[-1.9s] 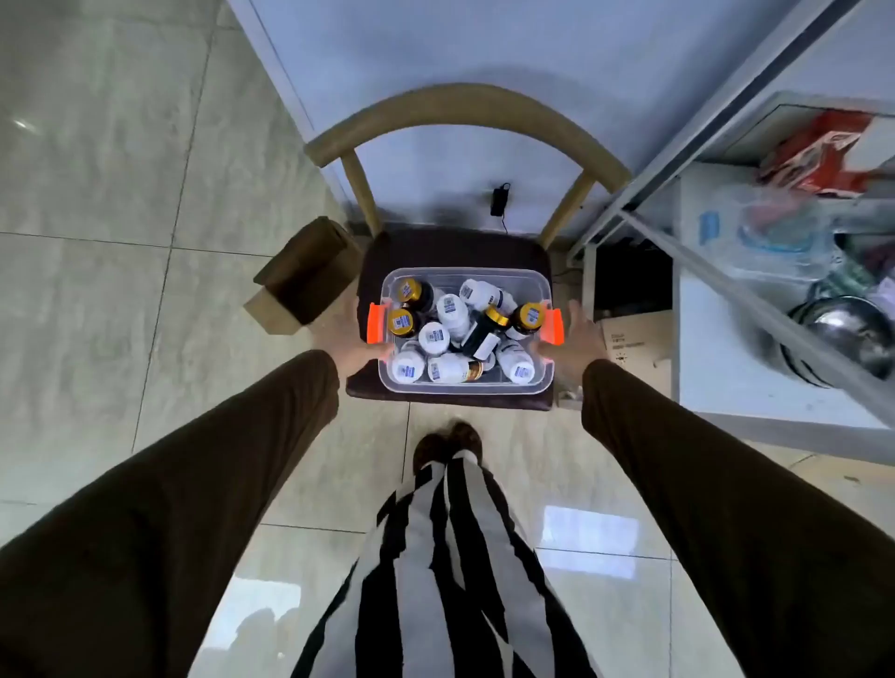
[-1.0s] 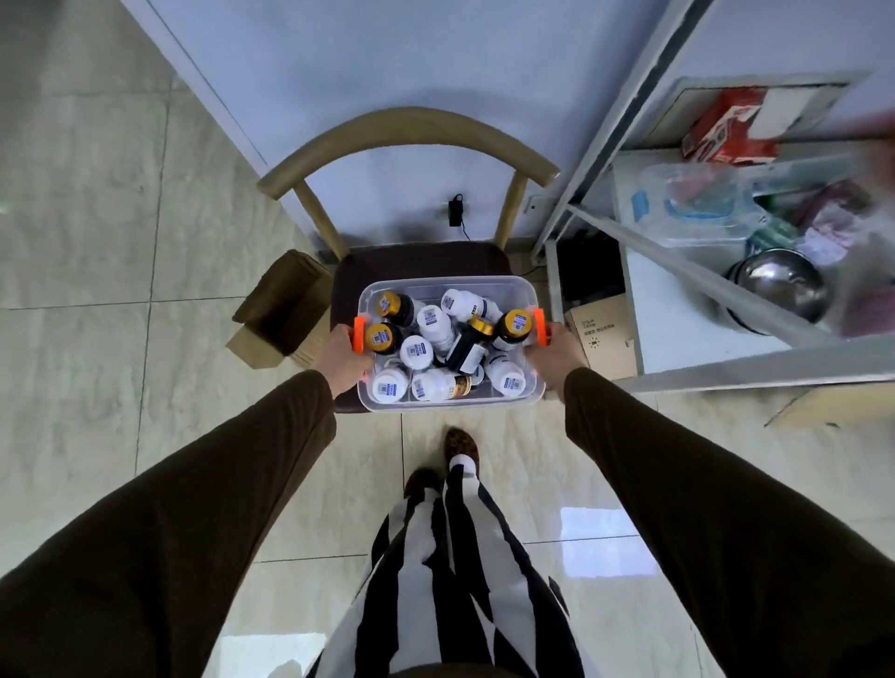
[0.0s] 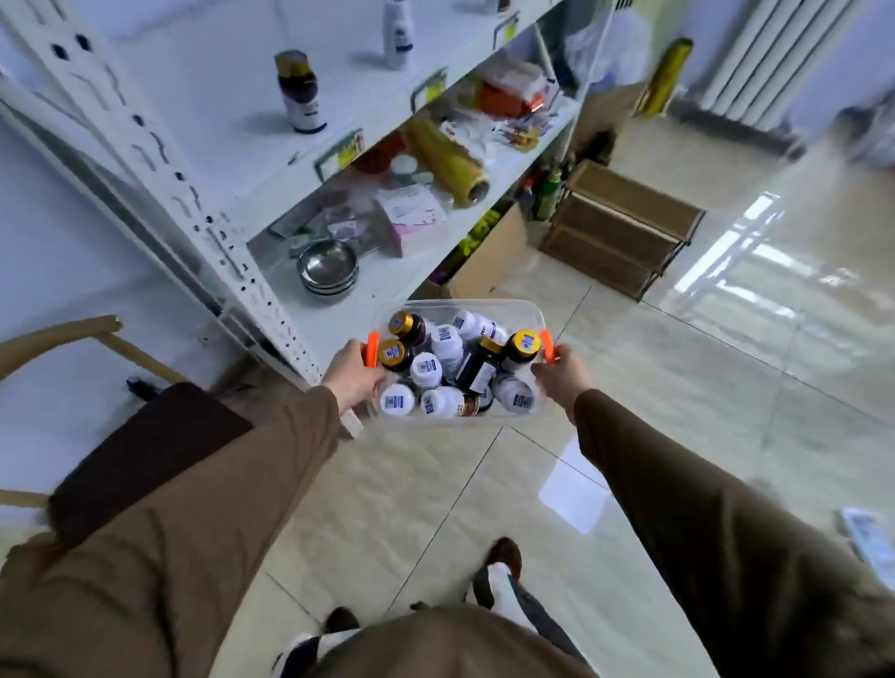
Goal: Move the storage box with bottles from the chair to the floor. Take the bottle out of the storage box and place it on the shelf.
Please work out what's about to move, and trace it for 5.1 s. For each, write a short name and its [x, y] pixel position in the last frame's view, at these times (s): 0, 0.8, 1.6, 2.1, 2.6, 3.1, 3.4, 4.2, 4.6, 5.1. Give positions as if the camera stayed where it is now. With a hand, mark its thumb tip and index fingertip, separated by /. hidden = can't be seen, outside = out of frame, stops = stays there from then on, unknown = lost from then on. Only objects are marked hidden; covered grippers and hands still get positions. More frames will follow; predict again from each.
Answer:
clear storage box with orange latches: [459, 361] [635, 224] [673, 162] [660, 171] [654, 183] stops
brown bottle with gold cap: [394, 355] [394, 355] [394, 355] [394, 355] [394, 355] [394, 355] [635, 154] [666, 35] outside outside
white bottle with blue-striped label: [474, 326] [474, 326] [474, 326] [474, 326] [474, 326] [474, 326] [662, 161] [688, 45] outside outside
left hand: [383, 373]/[375, 362] [578, 211]/[572, 202] [631, 147]/[629, 140] [630, 152]/[627, 148] [623, 163]/[621, 160] [632, 158]/[635, 148] [630, 164]/[631, 154] [656, 46]/[654, 38] outside outside
right hand: [538, 370]/[543, 362] [701, 239]/[700, 239] [724, 172]/[729, 170] [702, 182]/[703, 181] [693, 188]/[693, 190] [680, 156]/[683, 150] [654, 168]/[655, 160] [694, 37]/[690, 33] outside outside

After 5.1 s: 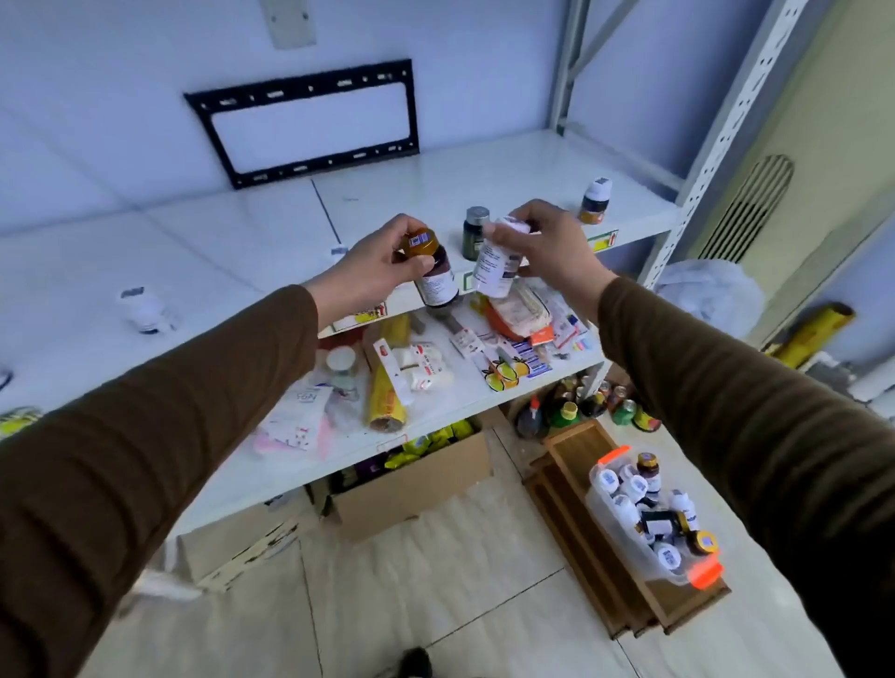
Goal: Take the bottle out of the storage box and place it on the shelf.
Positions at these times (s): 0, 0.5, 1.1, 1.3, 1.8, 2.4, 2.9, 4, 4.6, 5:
brown bottle with gold cap: [431, 270] [227, 236] [13, 236] outside outside outside stops
white bottle with blue-striped label: [499, 259] [308, 214] [149, 219] [145, 233] [162, 260] [208, 271] [208, 285] hidden hidden hidden
left hand: [432, 260]/[430, 244] [128, 233]/[131, 211] outside outside outside outside/[6, 241] [34, 277]/[58, 250] [207, 261]/[224, 216] [572, 395]/[582, 347] [647, 436]/[654, 400]
right hand: [482, 230]/[508, 236] [175, 174]/[212, 179] [11, 194]/[42, 181] [20, 210]/[52, 197] [50, 240]/[70, 225] [120, 264]/[128, 242] [125, 281]/[149, 256] [260, 269]/[302, 234] [630, 425]/[665, 395] [719, 460]/[741, 441]

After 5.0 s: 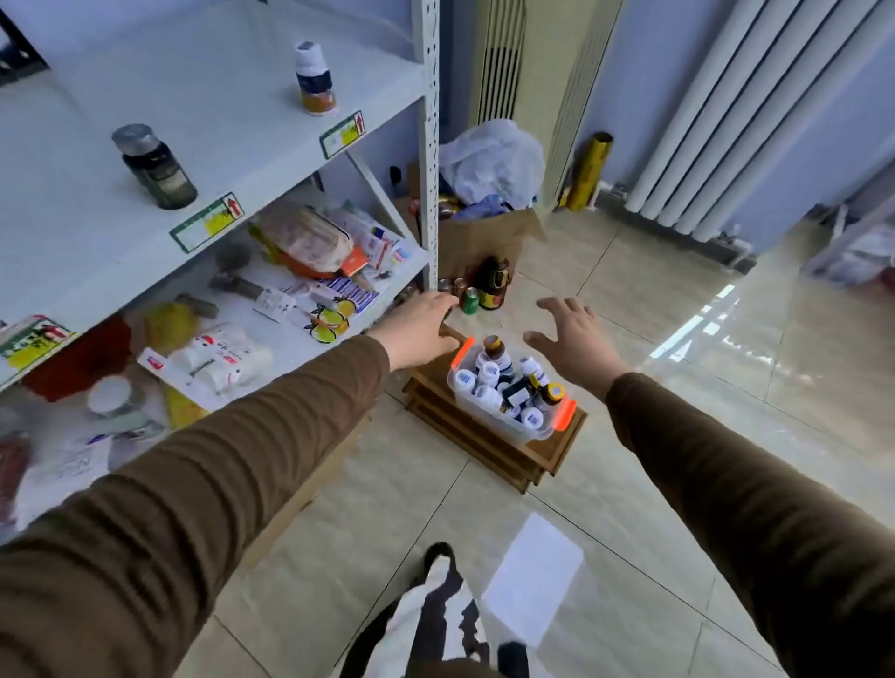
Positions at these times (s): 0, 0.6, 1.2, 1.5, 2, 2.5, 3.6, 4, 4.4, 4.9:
white bottle with blue-striped label: hidden [496, 350] [491, 370] [481, 327] [412, 177] [303, 138] outside outside hidden hidden
brown bottle with gold cap: [551, 394] [551, 394] [549, 385] [538, 329] [471, 172] [378, 108] outside outside outside outside
left hand: [458, 339]/[455, 296] [493, 379]/[486, 349] [485, 377]/[484, 363] [478, 330]/[472, 321] [411, 171]/[402, 152] [307, 103]/[276, 97] outside outside unknown
right hand: [527, 332]/[541, 303] [545, 376]/[547, 353] [548, 387]/[545, 372] [541, 323]/[532, 304] [476, 162]/[469, 141] [355, 79]/[361, 85] outside outside outside outside

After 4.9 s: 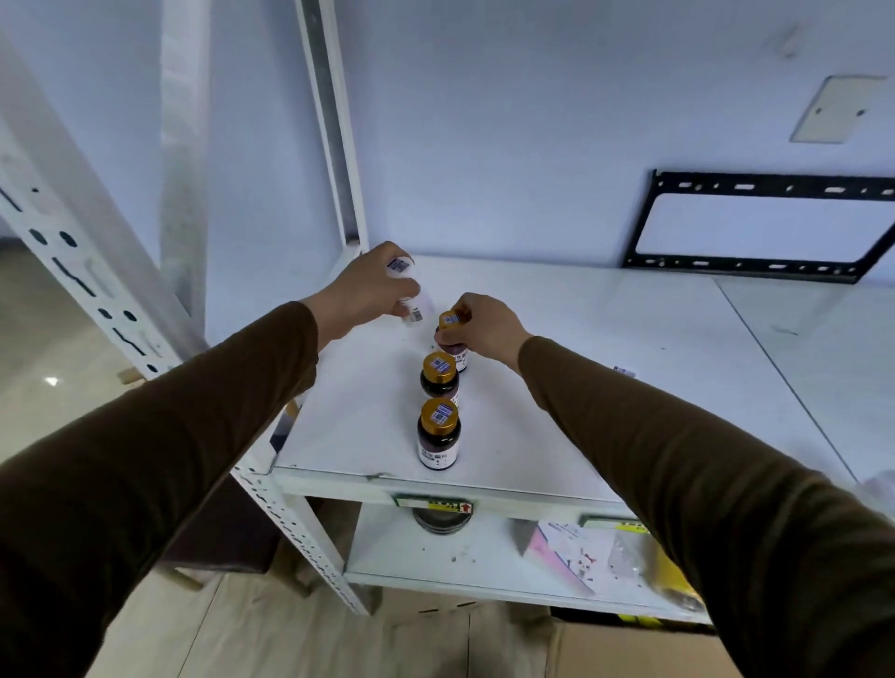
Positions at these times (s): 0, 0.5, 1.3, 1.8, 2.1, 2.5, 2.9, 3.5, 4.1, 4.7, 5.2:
white bottle with blue-striped label: [410, 291] [459, 264] [608, 339] [606, 348] stops
left hand: [419, 289]/[415, 269] [472, 256]/[454, 241] [638, 339]/[600, 320] [639, 356]/[599, 329] [650, 322]/[603, 307] [740, 323]/[729, 286] outside outside outside outside outside
right hand: [436, 336]/[456, 323] [480, 314]/[500, 299] [665, 346]/[672, 341] [671, 353]/[679, 348] [678, 358]/[685, 353] [775, 385]/[790, 355] outside outside outside outside outside

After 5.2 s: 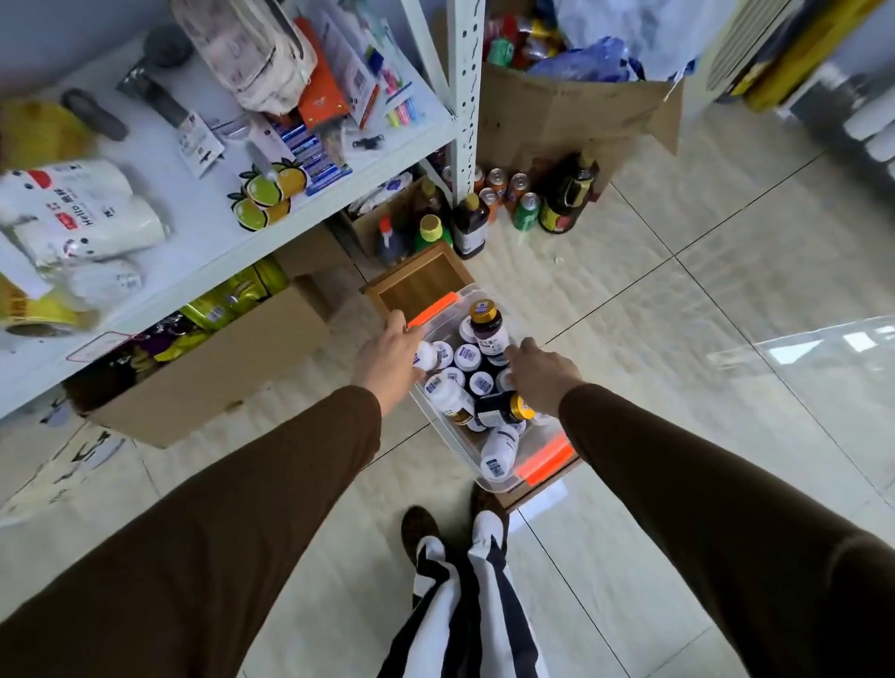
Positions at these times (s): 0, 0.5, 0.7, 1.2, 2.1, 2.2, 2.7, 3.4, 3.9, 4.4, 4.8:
white bottle with brown and gold label: [424, 356] [397, 288] [289, 173] hidden hidden hidden hidden outside outside outside outside
white bottle with blue-striped label: [509, 377] [494, 291] [422, 134] hidden hidden hidden hidden hidden hidden hidden hidden
left hand: [419, 371]/[421, 338] [380, 295]/[381, 260] [263, 170]/[251, 106] unknown
right hand: [521, 375]/[515, 355] [511, 254]/[501, 254] [428, 109]/[424, 87] unknown

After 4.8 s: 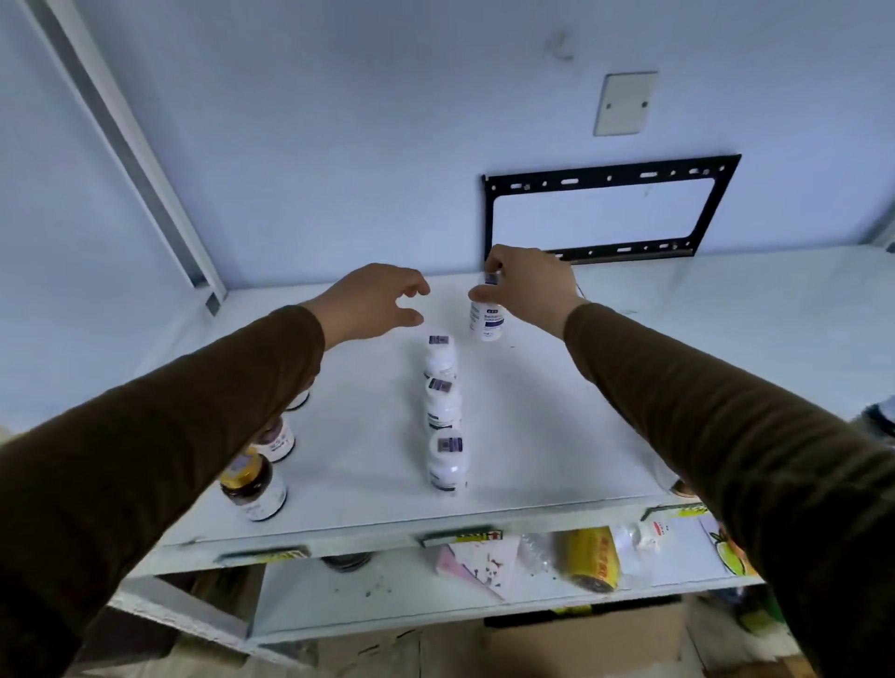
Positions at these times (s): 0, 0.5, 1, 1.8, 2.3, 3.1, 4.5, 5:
white bottle with blue-striped label: [487, 308] [434, 322] [427, 327] [423, 333] hidden hidden hidden hidden
left hand: [421, 318]/[424, 294] [382, 325]/[388, 307] [381, 323]/[385, 308] [427, 310]/[430, 286] [731, 360]/[739, 325] outside outside outside
right hand: [471, 291]/[492, 276] [420, 319]/[442, 304] [408, 324]/[434, 302] [470, 300]/[495, 280] [800, 390]/[828, 353] outside outside outside

